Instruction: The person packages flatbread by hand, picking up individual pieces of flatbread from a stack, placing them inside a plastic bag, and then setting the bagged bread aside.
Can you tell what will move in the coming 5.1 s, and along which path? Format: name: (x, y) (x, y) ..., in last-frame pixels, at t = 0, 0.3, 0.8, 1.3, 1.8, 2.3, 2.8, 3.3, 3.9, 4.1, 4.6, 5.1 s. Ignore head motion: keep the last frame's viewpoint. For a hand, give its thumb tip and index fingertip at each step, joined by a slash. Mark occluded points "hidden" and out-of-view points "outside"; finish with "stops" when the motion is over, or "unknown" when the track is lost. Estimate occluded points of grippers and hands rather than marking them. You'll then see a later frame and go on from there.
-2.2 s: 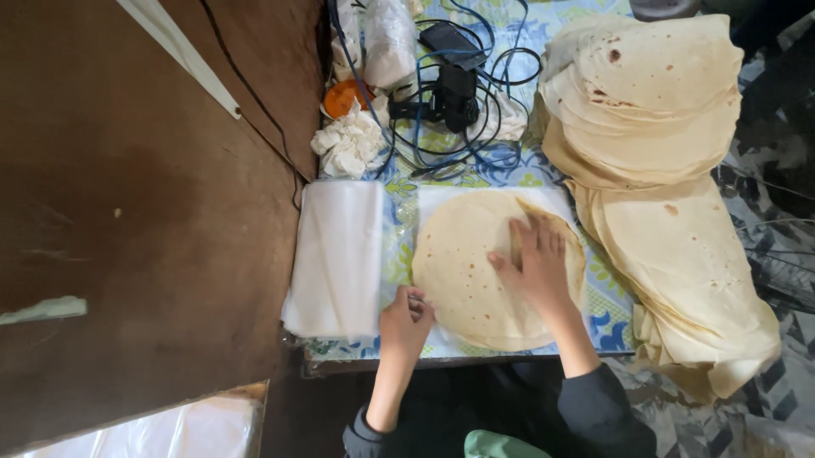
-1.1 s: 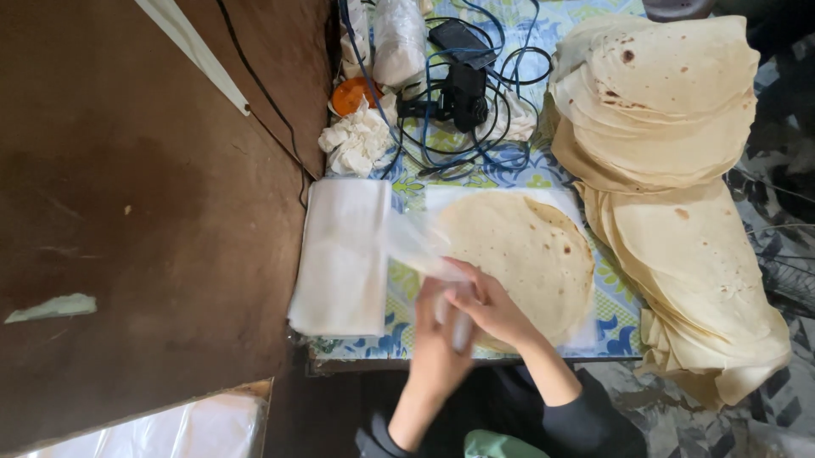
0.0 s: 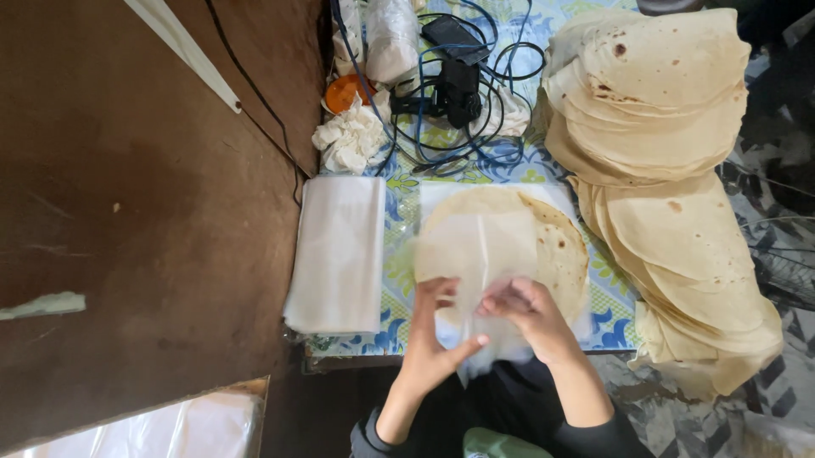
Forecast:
clear plastic sheet: (484, 286) (481, 319) (503, 275) (495, 256) (496, 265) (495, 265) (500, 265) (496, 262) (491, 264) (499, 264) stops
left hand: (492, 347)/(468, 288) (463, 346)/(442, 275) (434, 279)/(438, 284) (429, 252)/(428, 242) (425, 284)/(425, 291) (424, 282)/(417, 290) (430, 233)/(422, 236) (435, 228)/(427, 218) (492, 257)/(433, 207) (495, 254)/(444, 207) (478, 259)/(469, 249) (480, 299)/(478, 296)
right hand: (487, 310)/(483, 299) (503, 357)/(492, 342) (574, 274)/(565, 268) (572, 227)/(582, 215) (573, 283)/(587, 246) (566, 303)/(571, 269) (570, 212)/(575, 196) (563, 213)/(568, 192) (511, 236)/(544, 200) (548, 236)/(579, 201) (619, 236)/(626, 219) (625, 231)/(631, 220)

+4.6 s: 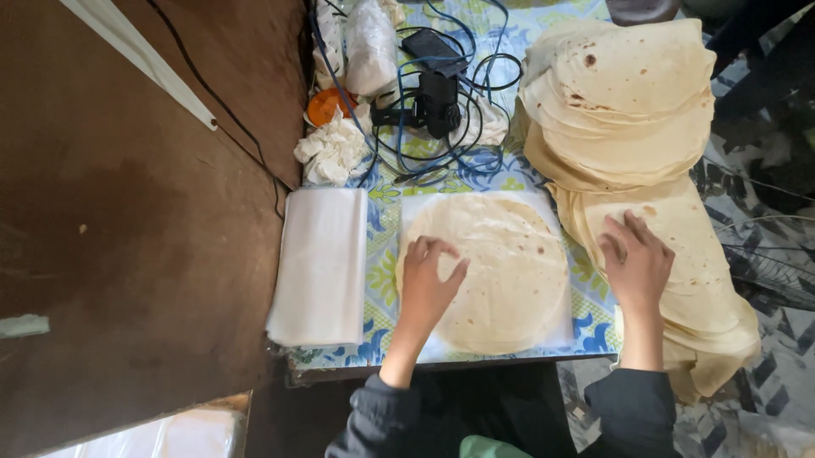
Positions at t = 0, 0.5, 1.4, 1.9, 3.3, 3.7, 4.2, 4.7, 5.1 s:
bunch of flatbreads: (621, 79) (621, 79) (621, 79) (621, 79) (635, 69) (625, 81) (630, 84) (774, 125) (685, 291)
left hand: (464, 266)/(455, 257) (465, 306)/(462, 303) (477, 338)/(471, 304) (478, 375)/(475, 350) (469, 357)/(465, 334) (470, 354)/(466, 334) (474, 346)/(470, 332) (466, 339)/(463, 329) (463, 338)/(458, 329)
right hand: (603, 240)/(609, 223) (608, 234)/(614, 223) (594, 243)/(603, 231) (638, 207)/(636, 218) (541, 102)/(588, 52) (552, 75)/(567, 48) (610, 71)/(597, 42) (725, 157)/(732, 118) (587, 323)/(613, 275)

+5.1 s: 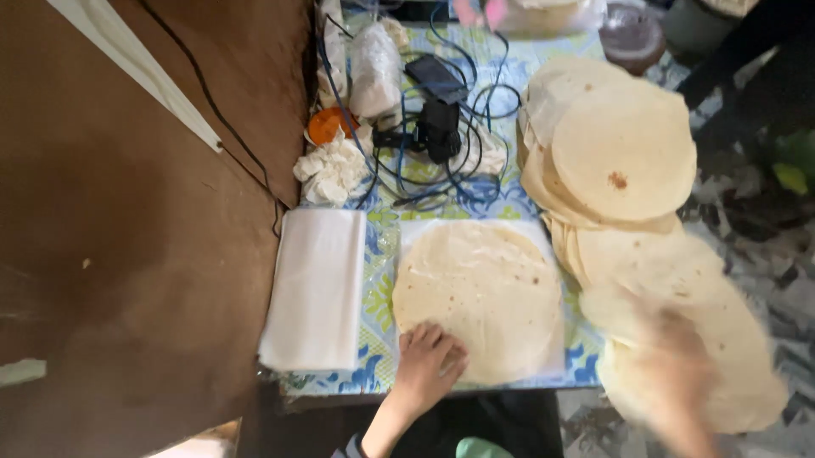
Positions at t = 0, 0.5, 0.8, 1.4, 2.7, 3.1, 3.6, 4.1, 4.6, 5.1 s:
bunch of flatbreads: (688, 333) (687, 347) (686, 341) (717, 326) (703, 354) (699, 349) stops
pale round flatbread: hidden hidden hidden hidden (722, 346) (719, 342) (752, 346) (559, 359) (481, 319) (482, 302)
left hand: (464, 367)/(460, 357) (463, 370)/(458, 360) (460, 369)/(456, 359) (463, 367)/(458, 357) (464, 366)/(458, 359) (465, 365)/(459, 358) (467, 366)/(461, 358) (484, 381)/(450, 312) (423, 299)/(409, 283) (420, 295)/(395, 255)
right hand: (586, 355)/(613, 310) (622, 325)/(669, 299) (580, 342)/(655, 306) (722, 396)/(744, 356) (693, 338)/(701, 320) (741, 354)/(733, 352) (688, 349)/(708, 318) (611, 383)/(599, 367) (531, 298)/(537, 300) (540, 283)/(548, 277)

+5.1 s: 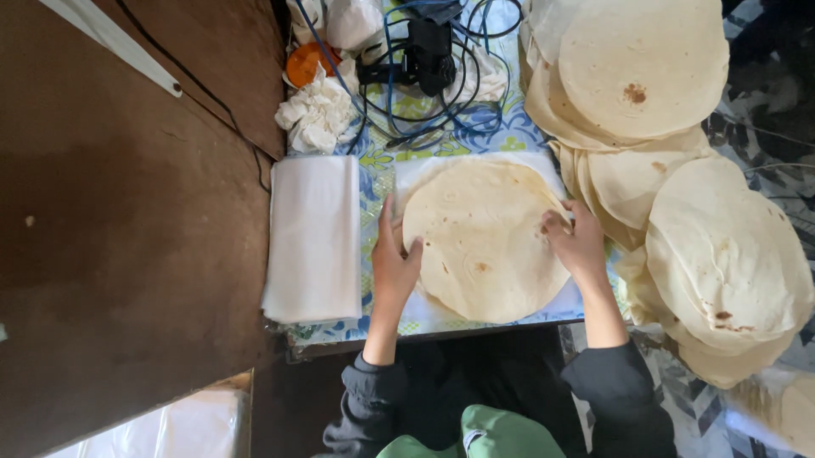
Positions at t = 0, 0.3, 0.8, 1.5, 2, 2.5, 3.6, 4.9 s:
clear plastic sheet: hidden hidden (310, 235) (317, 235) (366, 219) (380, 220) (483, 235) (479, 237)
left hand: (420, 239)/(390, 199) (412, 237)/(389, 211) (366, 265)/(341, 243) (328, 257)/(301, 242) (398, 261)/(384, 257) (352, 270)/(342, 258) (427, 247)/(431, 230) (411, 272)/(390, 257)
right hand: (548, 217)/(557, 211) (563, 211)/(569, 209) (534, 229)/(544, 205) (425, 266)/(418, 247) (387, 258)/(386, 244) (403, 246)/(390, 217) (576, 216)/(581, 151) (559, 256)/(557, 225)

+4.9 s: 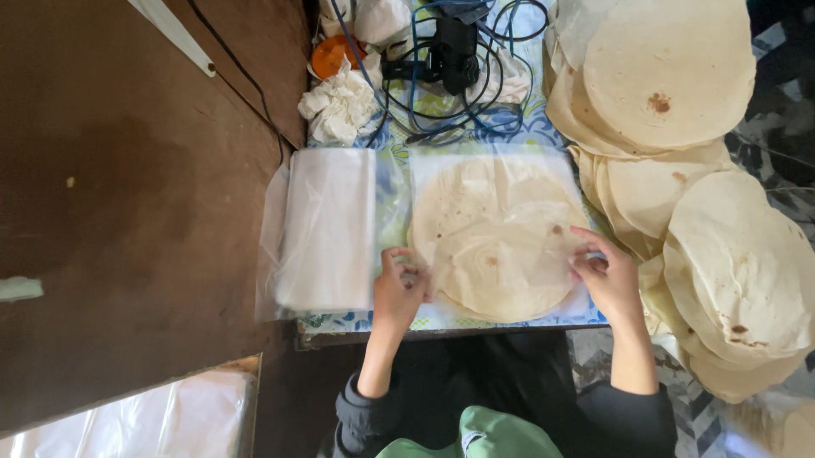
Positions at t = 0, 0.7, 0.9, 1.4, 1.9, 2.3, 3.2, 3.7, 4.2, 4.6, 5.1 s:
flatbread with browned patch: hidden hidden hidden hidden hidden (748, 254) outside (496, 380) (523, 282) (500, 227) (497, 235)
left hand: (427, 269)/(407, 253) (427, 279)/(415, 255) (464, 283)/(467, 261) (477, 290)/(474, 258) (477, 291)/(472, 259) (475, 294)/(472, 262) (478, 298)/(476, 265) (511, 337)/(489, 261) (443, 282)/(442, 260) (431, 222)/(415, 201) (429, 229)/(416, 211)
right hand: (574, 261)/(573, 231) (571, 276)/(574, 252) (579, 266)/(583, 245) (744, 252)/(747, 253) (684, 260)/(708, 229) (769, 271)/(763, 265) (803, 286)/(813, 272) (570, 401)/(540, 384) (623, 277)/(618, 251) (571, 222)/(579, 189) (570, 207)/(573, 190)

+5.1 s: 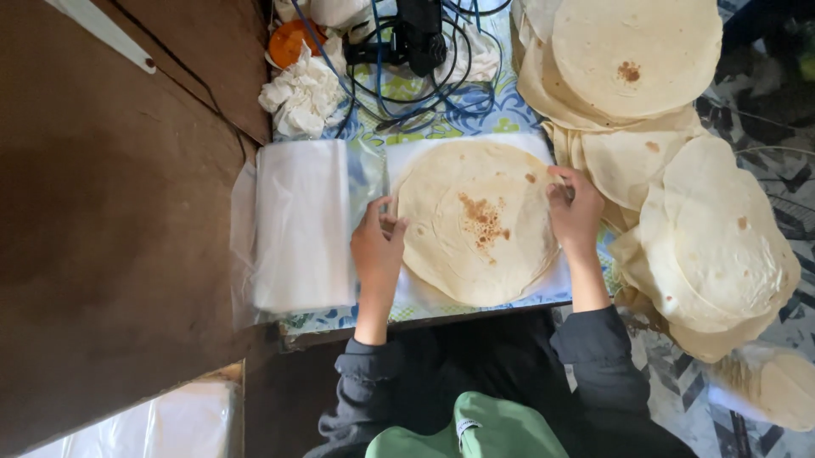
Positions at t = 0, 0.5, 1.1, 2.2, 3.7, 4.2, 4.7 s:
clear plastic sheet: (303, 228) (307, 232) (481, 225) (482, 276) (481, 227) stops
left hand: (408, 220)/(393, 202) (335, 259)/(295, 249) (450, 296)/(453, 265) (428, 262)/(423, 236) (410, 251)/(407, 254) (405, 257)/(399, 258) (406, 233)/(395, 238)
right hand: (552, 188)/(554, 171) (522, 217)/(520, 190) (462, 268)/(449, 231) (517, 270)/(507, 256) (552, 240)/(574, 192) (553, 248)/(579, 201) (552, 214)/(579, 176)

